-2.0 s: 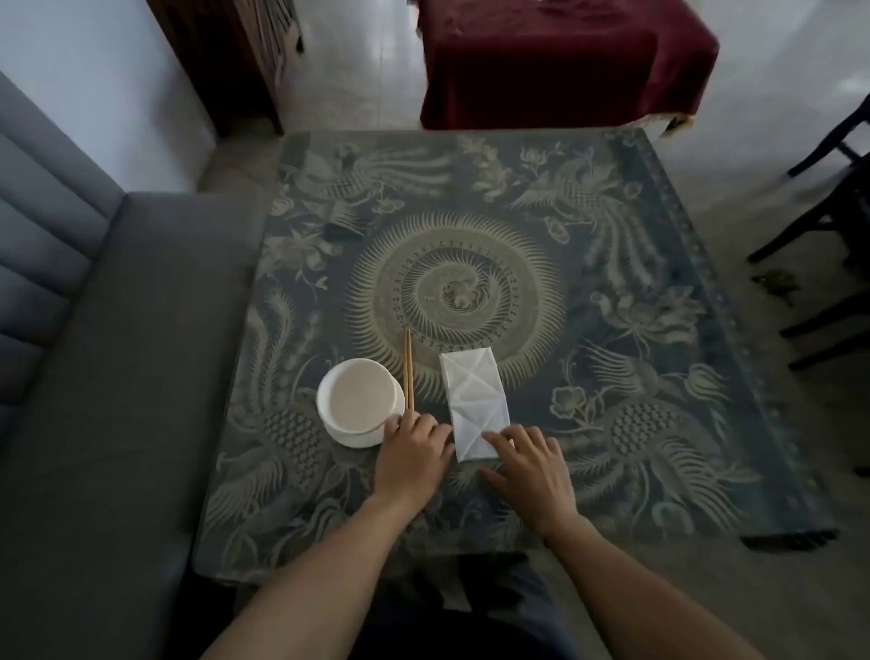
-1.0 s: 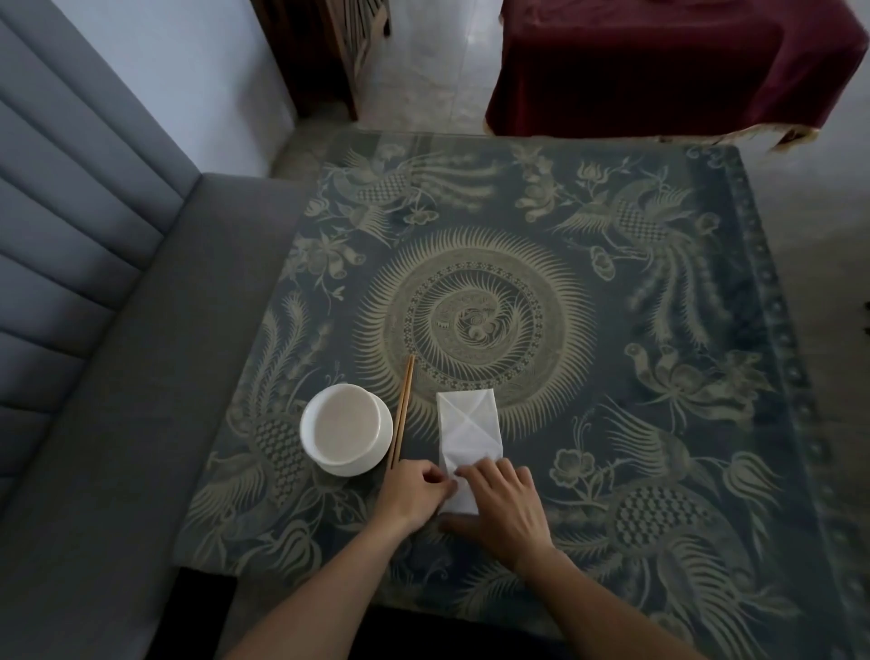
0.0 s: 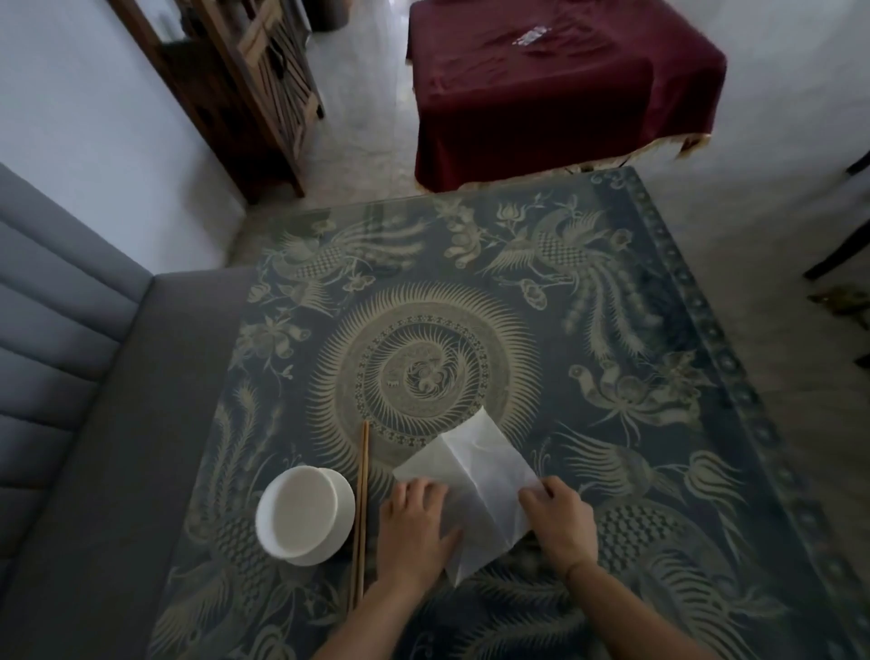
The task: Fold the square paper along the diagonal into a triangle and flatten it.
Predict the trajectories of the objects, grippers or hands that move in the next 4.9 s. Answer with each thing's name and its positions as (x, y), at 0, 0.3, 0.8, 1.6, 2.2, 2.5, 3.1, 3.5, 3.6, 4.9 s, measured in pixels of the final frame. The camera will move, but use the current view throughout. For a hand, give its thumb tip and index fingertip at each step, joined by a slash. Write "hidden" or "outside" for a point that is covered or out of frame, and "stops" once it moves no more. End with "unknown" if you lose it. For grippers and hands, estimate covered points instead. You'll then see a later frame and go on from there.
white paper napkin: (472, 493) (476, 495) (465, 496) (462, 496) (461, 494) (464, 495) (463, 493) (458, 489) (456, 488) (484, 508)
left hand: (462, 525)/(447, 492) (457, 528)/(443, 484) (446, 512)/(436, 467) (445, 539)/(423, 440) (425, 462)/(396, 415) (414, 442)/(405, 417) (417, 445)/(417, 446) (424, 441)/(425, 443) (426, 443)/(427, 445) (505, 565)/(503, 542)
right hand: (530, 494)/(536, 511) (538, 504)/(547, 517) (518, 497)/(535, 503) (483, 541)/(500, 445) (488, 542)/(495, 471) (495, 571)/(486, 515) (495, 585)/(485, 527) (468, 566)/(466, 513) (465, 555)/(463, 504) (533, 603)/(517, 572)

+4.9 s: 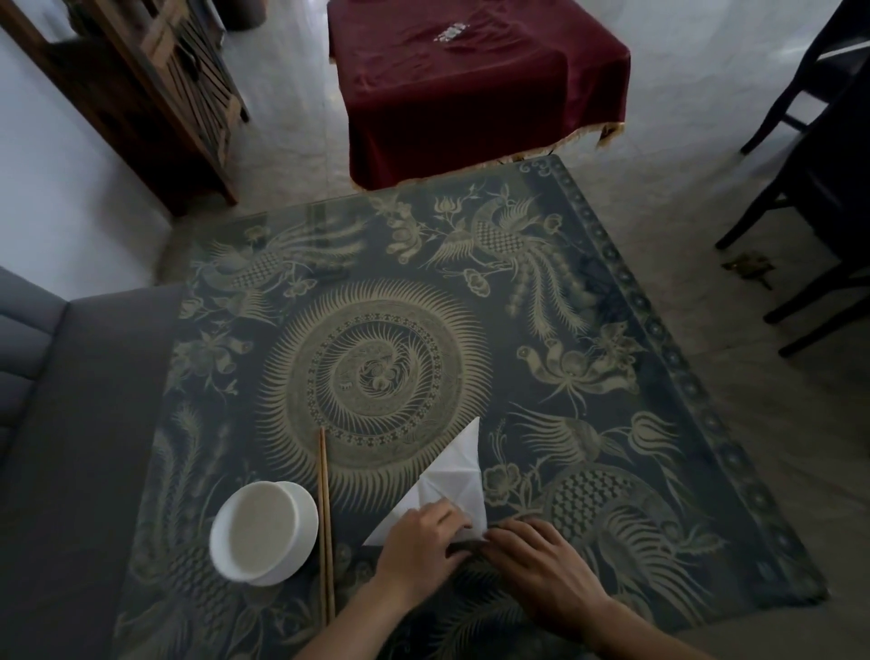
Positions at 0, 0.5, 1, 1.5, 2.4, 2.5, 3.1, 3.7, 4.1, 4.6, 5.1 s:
left hand: (473, 547)/(469, 525) (420, 545)/(422, 511) (413, 568)/(405, 517) (418, 565)/(406, 510) (426, 571)/(403, 517) (424, 574)/(401, 519) (437, 506)/(417, 466) (426, 532)/(389, 493) (427, 537)/(387, 496) (427, 510)/(427, 472) (427, 513)/(422, 469)
right hand: (503, 579)/(485, 552) (456, 490)/(449, 445) (446, 505)/(466, 424) (447, 510)/(463, 431) (450, 533)/(470, 430) (454, 526)/(475, 427) (452, 480)/(443, 446) (461, 479)/(475, 428) (464, 475)/(480, 423) (467, 551)/(474, 494) (473, 530)/(476, 480)

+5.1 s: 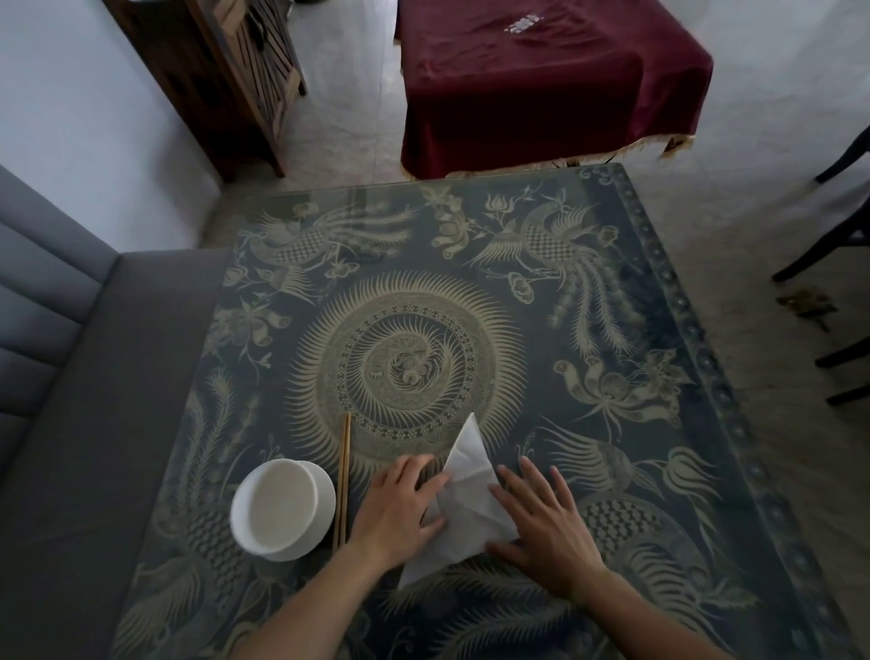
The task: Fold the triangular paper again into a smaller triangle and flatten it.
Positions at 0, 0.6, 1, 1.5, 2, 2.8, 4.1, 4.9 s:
white paper napkin: (466, 506) (459, 510) (460, 508) (459, 509) (460, 510) (469, 507) (472, 494) (472, 487)
left hand: (444, 517)/(444, 471) (434, 525)/(435, 499) (434, 514)/(432, 498) (433, 515)/(431, 508) (436, 507)/(432, 499) (443, 482)/(438, 489) (465, 515)/(463, 469) (458, 559)/(455, 476)
right hand: (490, 543)/(497, 491) (501, 517)/(501, 503) (504, 515)/(504, 506) (502, 509)/(505, 505) (502, 507)/(504, 507) (513, 490)/(518, 502) (494, 495)/(503, 466) (507, 510)/(521, 459)

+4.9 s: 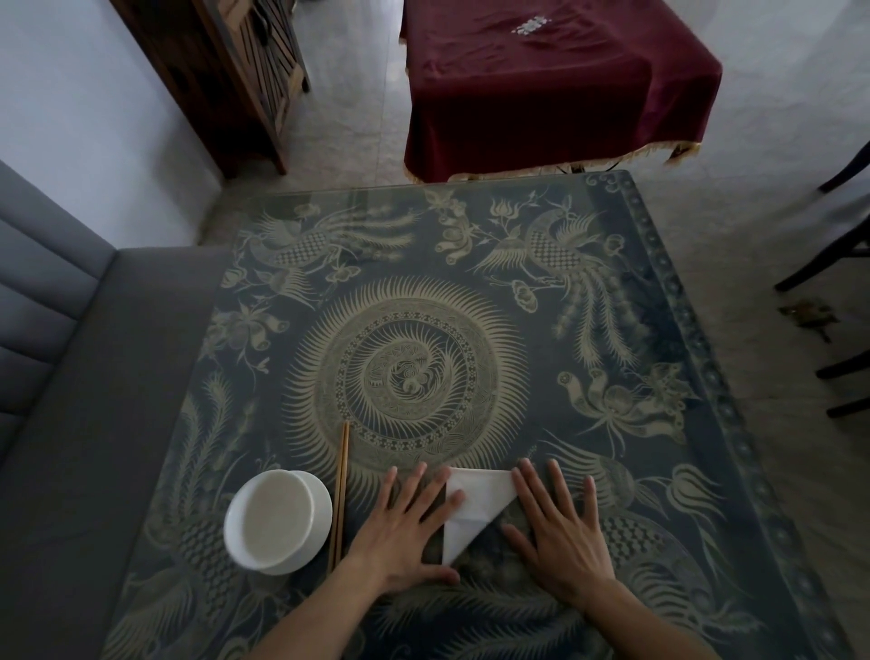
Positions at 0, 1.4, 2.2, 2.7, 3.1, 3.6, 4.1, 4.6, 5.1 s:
left hand: (456, 576)/(455, 489) (478, 524)/(460, 466) (435, 635)/(443, 560) (470, 523)/(460, 469) (463, 520)/(453, 467) (457, 520)/(451, 468) (468, 536)/(460, 480) (440, 643)/(445, 564) (448, 508)/(450, 477)
right hand: (507, 526)/(523, 473) (480, 517)/(477, 469) (460, 559)/(474, 469) (468, 536)/(476, 475) (463, 528)/(462, 471) (524, 515)/(530, 472) (471, 528)/(475, 468) (463, 558)/(474, 469) (485, 507)/(518, 455)

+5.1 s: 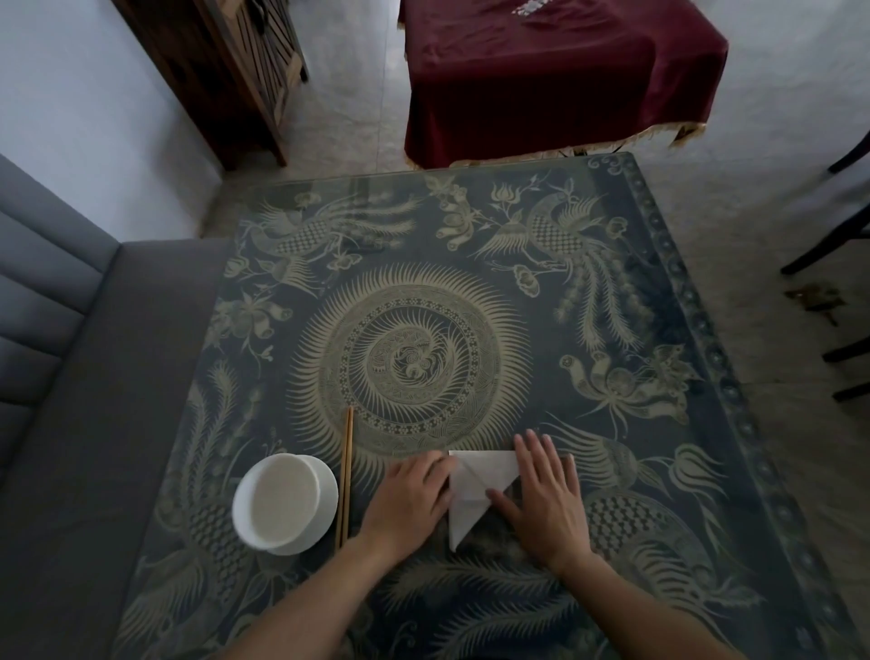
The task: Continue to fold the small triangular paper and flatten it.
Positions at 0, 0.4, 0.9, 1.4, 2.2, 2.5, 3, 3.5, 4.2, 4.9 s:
white paper napkin: (474, 483) (480, 488) (482, 501) (483, 497) (482, 504) (485, 507) (487, 508) (486, 515) (478, 505) (464, 498)
left hand: (452, 489)/(454, 459) (477, 458)/(476, 431) (477, 470)/(471, 454) (460, 468)/(457, 466) (445, 481)/(452, 475) (445, 483)/(453, 476) (442, 488)/(453, 476) (478, 548)/(481, 492) (447, 541)/(443, 486) (443, 545)/(442, 488)
right hand: (488, 487)/(520, 437) (496, 479)/(517, 452) (504, 467)/(501, 450) (497, 470)/(495, 440) (502, 487)/(487, 484) (500, 498)/(485, 492) (517, 520)/(501, 505) (487, 534)/(496, 494) (485, 557)/(496, 495) (472, 546)/(478, 485)

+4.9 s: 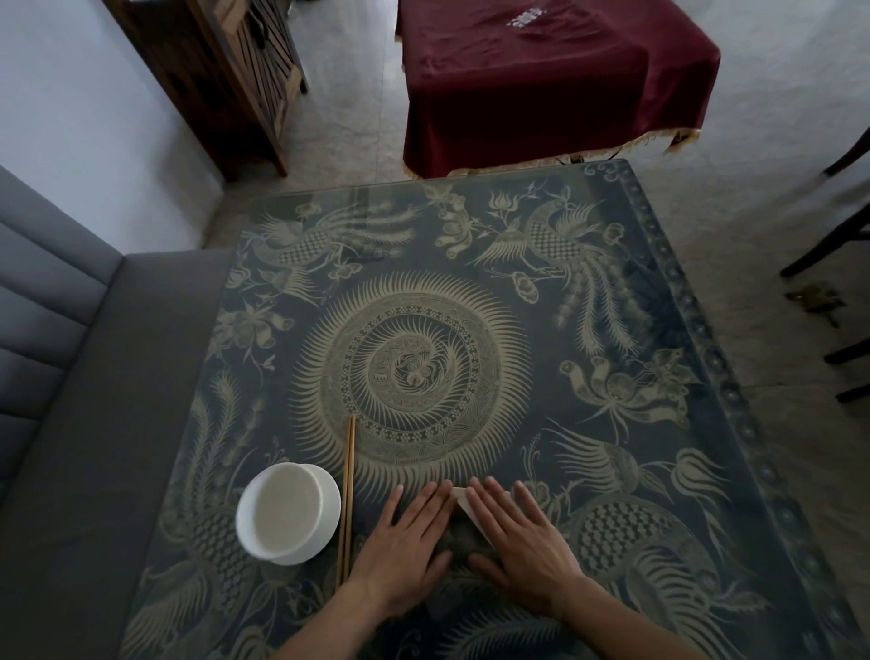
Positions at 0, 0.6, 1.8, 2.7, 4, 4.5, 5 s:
white paper napkin: (466, 505) (483, 514) (474, 505) (481, 514) stops
left hand: (446, 553)/(444, 495) (442, 544)/(444, 491) (478, 618)/(492, 551) (457, 584)/(463, 520) (461, 571)/(470, 504) (487, 518)/(468, 498) (481, 522)/(468, 504)
right hand: (475, 554)/(481, 492) (507, 543)/(502, 491) (518, 541)/(499, 492) (519, 541)/(499, 493) (515, 586)/(483, 543) (495, 537)/(491, 503) (494, 536)/(499, 514)

